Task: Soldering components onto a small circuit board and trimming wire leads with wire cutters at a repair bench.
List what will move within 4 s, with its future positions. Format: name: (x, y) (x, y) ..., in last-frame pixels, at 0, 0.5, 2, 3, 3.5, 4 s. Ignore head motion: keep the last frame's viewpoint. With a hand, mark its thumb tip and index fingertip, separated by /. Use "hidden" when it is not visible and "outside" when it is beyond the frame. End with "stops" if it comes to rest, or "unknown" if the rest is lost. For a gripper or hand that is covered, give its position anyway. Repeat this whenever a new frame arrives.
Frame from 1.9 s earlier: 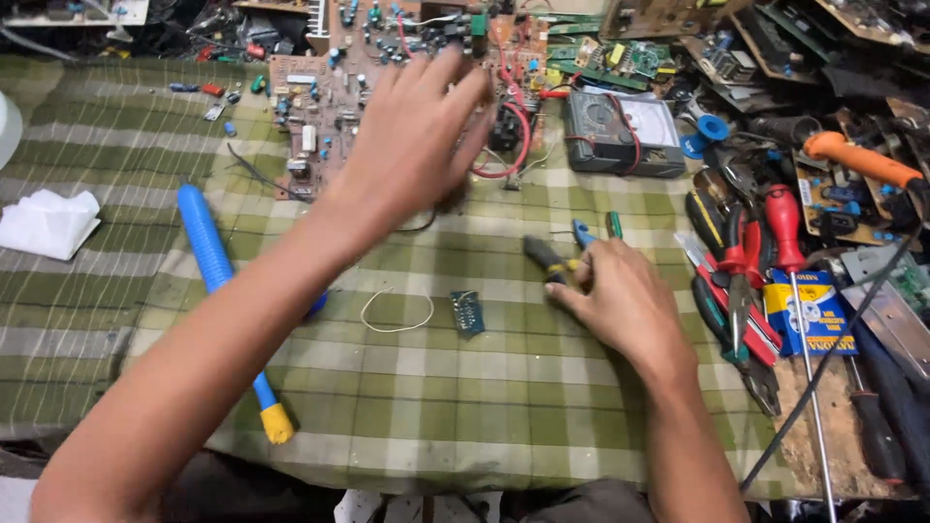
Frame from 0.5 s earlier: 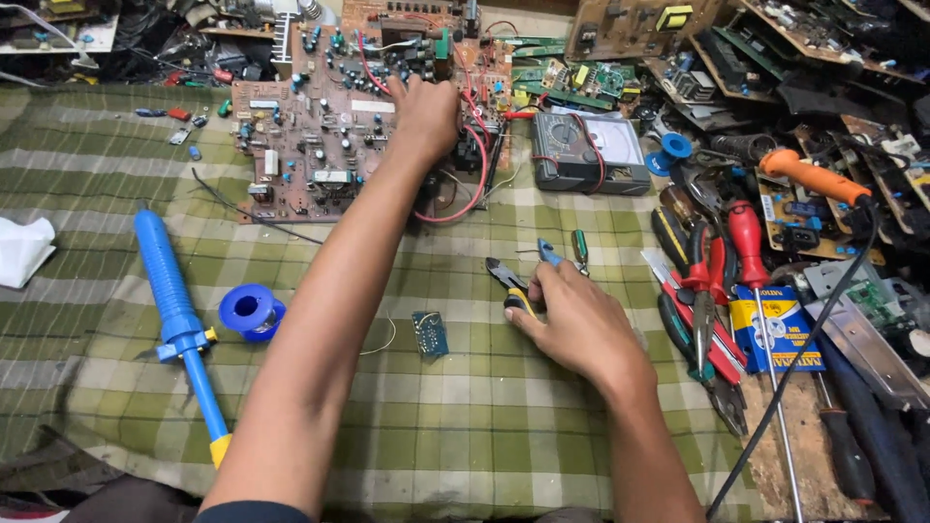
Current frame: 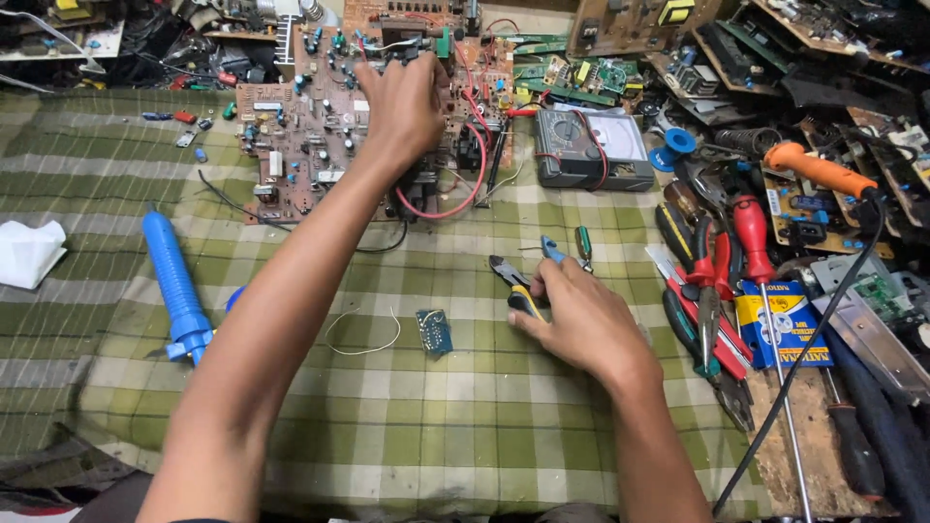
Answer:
yellow and black wire cutters: (520, 288) (522, 284) (456, 183) (450, 185) (455, 189) (465, 205)
left hand: (420, 107)/(440, 103) (401, 145)/(430, 101) (420, 112)/(441, 116) (424, 135)/(443, 142) (418, 107)/(444, 117) unknown
right hand: (513, 316)/(542, 298) (527, 302)/(541, 286) (450, 197)/(469, 186) (452, 193)/(482, 191) (467, 196)/(483, 200) (458, 219)/(489, 193)

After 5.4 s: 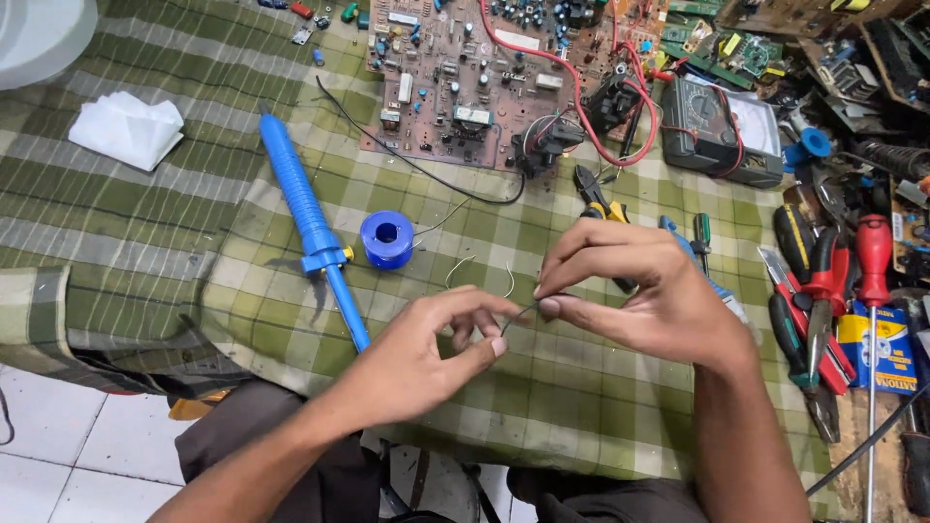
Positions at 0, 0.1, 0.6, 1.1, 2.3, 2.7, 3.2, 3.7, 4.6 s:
yellow and black wire cutters: (604, 212) (604, 212) (604, 212) (599, 213) (547, 288) (546, 290) (544, 291) (542, 292) (550, 299)
short thin dark green wire: (517, 315) (523, 314) (488, 334) (487, 324) (479, 281) stops
left hand: (506, 340)/(529, 326) (514, 333)/(526, 307) (509, 319)/(508, 327) (495, 307)/(503, 302) (475, 294)/(479, 290) (474, 295)/(476, 290) (474, 293)/(478, 289) (473, 294)/(474, 287) (477, 296)/(481, 292)
right hand: (540, 310)/(544, 305) (532, 313)/(538, 309) (557, 289)/(558, 286) (587, 242)/(618, 239) (547, 318)/(576, 311) (544, 319)/(572, 310) (542, 321)/(568, 311) (539, 321)/(569, 312) (537, 320)/(574, 316)

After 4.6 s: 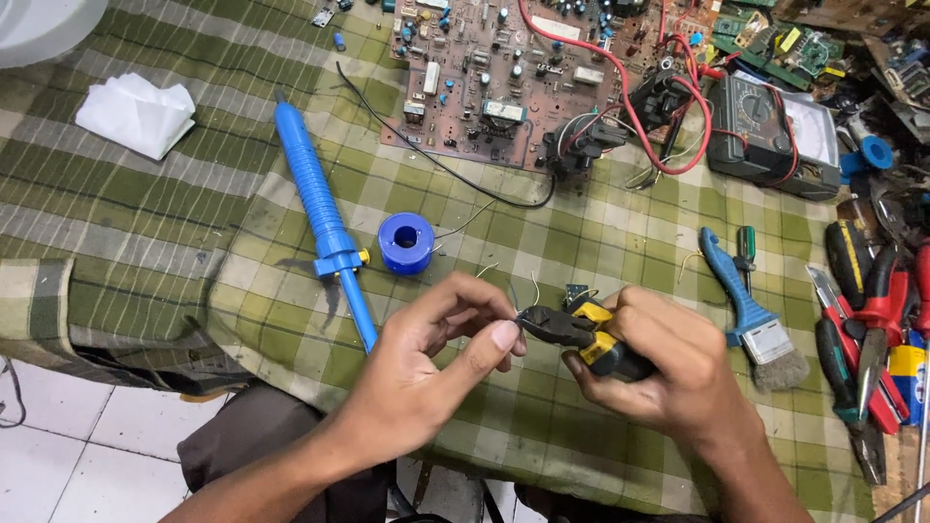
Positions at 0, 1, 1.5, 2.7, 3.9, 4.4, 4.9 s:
yellow and black wire cutters: (593, 337) (590, 336) (589, 335) (603, 327) (576, 325) stops
short thin dark green wire: (516, 315) (519, 313) (520, 312) (526, 323) (427, 281) stops
left hand: (511, 335)/(514, 326) (510, 332)/(511, 327) (510, 331)/(512, 324) (516, 342)/(524, 327) (484, 314)/(479, 316) stops
right hand: (571, 353)/(613, 351) (567, 356)/(607, 349) (569, 355)/(607, 347) (600, 329)/(606, 285) (550, 349)/(584, 351) (551, 351)/(586, 355) (554, 352)/(594, 360)

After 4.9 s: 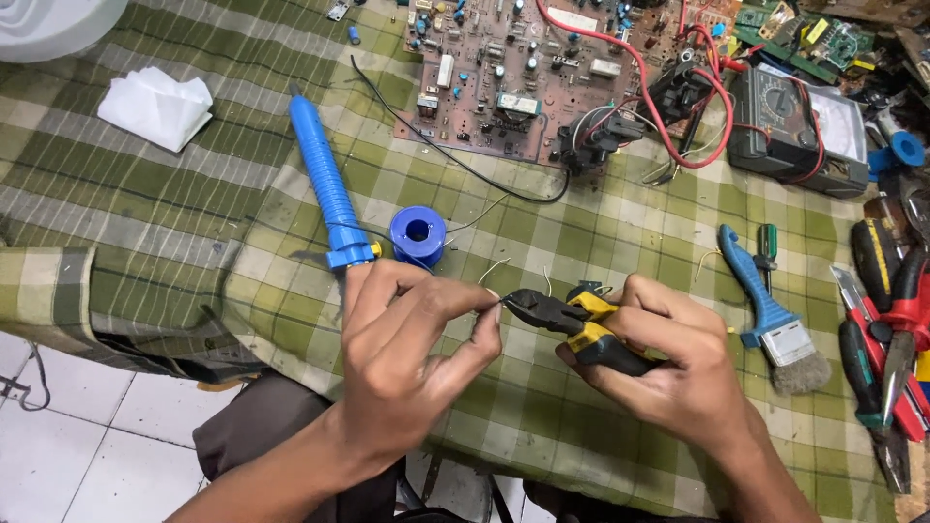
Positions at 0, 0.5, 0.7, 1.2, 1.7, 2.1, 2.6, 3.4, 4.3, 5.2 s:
yellow and black wire cutters: (587, 324) (596, 331) (602, 332) (599, 328) (591, 325) (592, 326) (588, 323) (564, 332) (568, 328) (672, 287)
short thin dark green wire: (433, 273) (438, 283) (444, 282) (439, 277) (435, 272) (436, 260) (467, 323) (445, 306) (452, 318) (518, 354)
left hand: (495, 303)/(487, 305) (502, 307)/(497, 311) (505, 311)/(500, 315) (500, 307)/(496, 310) (501, 308)/(496, 310) (506, 313)/(498, 310) (498, 319)/(495, 317) (483, 303)/(481, 309) (484, 309)/(477, 324) (533, 360)/(518, 361)
right hand: (564, 346)/(604, 354) (589, 356)/(597, 297) (595, 360)/(599, 306) (588, 339)/(647, 357) (571, 342)/(620, 357) (571, 345)/(615, 355) (588, 333)/(641, 357) (541, 368)/(599, 378) (545, 358)/(587, 370) (633, 304)/(657, 275)

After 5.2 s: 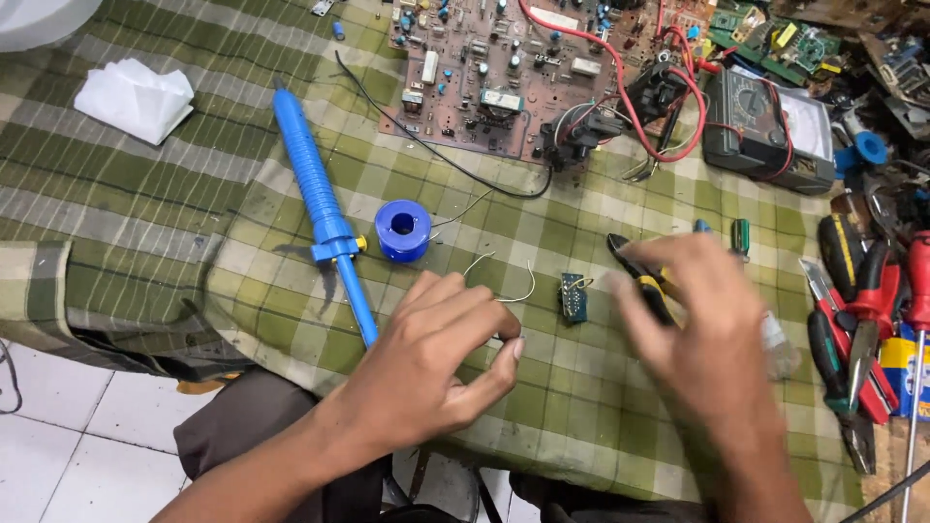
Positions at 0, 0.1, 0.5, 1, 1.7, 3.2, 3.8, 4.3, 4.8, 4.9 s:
yellow and black wire cutters: (650, 276) (666, 293) stops
short thin dark green wire: (501, 341) (506, 342) (523, 344) (499, 297) (494, 297) (482, 285) (503, 296) (490, 290) stops
left hand: (517, 346)/(502, 348) (522, 349)/(506, 348) (539, 355)/(523, 351) (524, 335)/(531, 348) (538, 334)/(526, 341) (501, 328)/(511, 330) (514, 334)/(519, 352) (520, 338)/(512, 342) stops
right hand: (613, 293)/(635, 264) (564, 331)/(572, 299) (551, 346)/(563, 339) (564, 339)/(565, 355) (567, 338)/(569, 335) (566, 342)/(567, 343) (549, 348)/(553, 355) (546, 348)/(545, 328) (559, 344)/(552, 329) (548, 352)/(546, 326)

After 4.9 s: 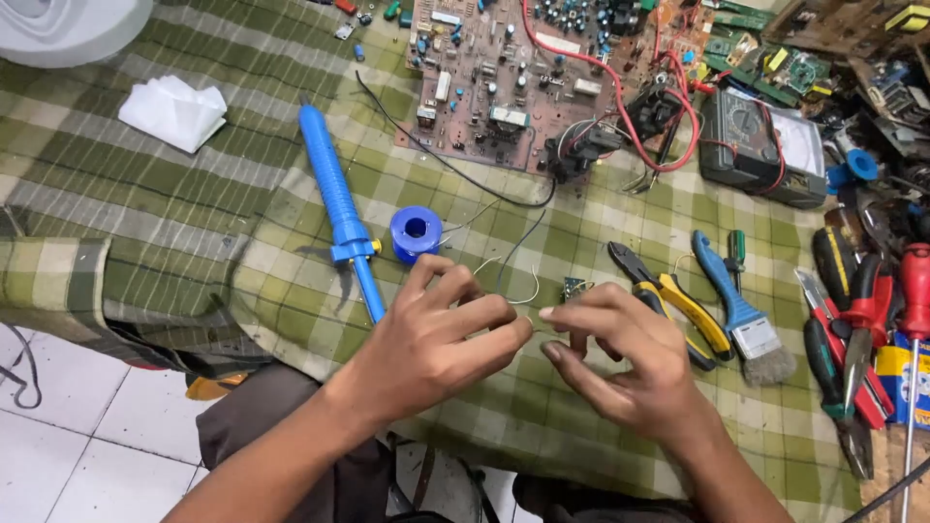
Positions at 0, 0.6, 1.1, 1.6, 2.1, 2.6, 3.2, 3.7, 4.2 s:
short thin dark green wire: (500, 279) (509, 295) (506, 285) (501, 288) (507, 296) (502, 287) (481, 286) (480, 278) (478, 288)
left hand: (526, 322)/(517, 327) (518, 323)/(515, 344) (525, 322)/(517, 334) (520, 326)/(514, 338) (509, 324)/(518, 346) (516, 320)/(521, 338) (511, 321)/(517, 347) (519, 323)/(517, 339) (509, 324)/(520, 347)
right hand: (552, 339)/(549, 314) (553, 331)/(549, 348) (557, 334)/(556, 326) (577, 331)/(560, 339) (559, 339)/(560, 352) (556, 340)/(561, 329) (563, 337)/(565, 347) (555, 340)/(555, 332) (563, 335)/(562, 342)

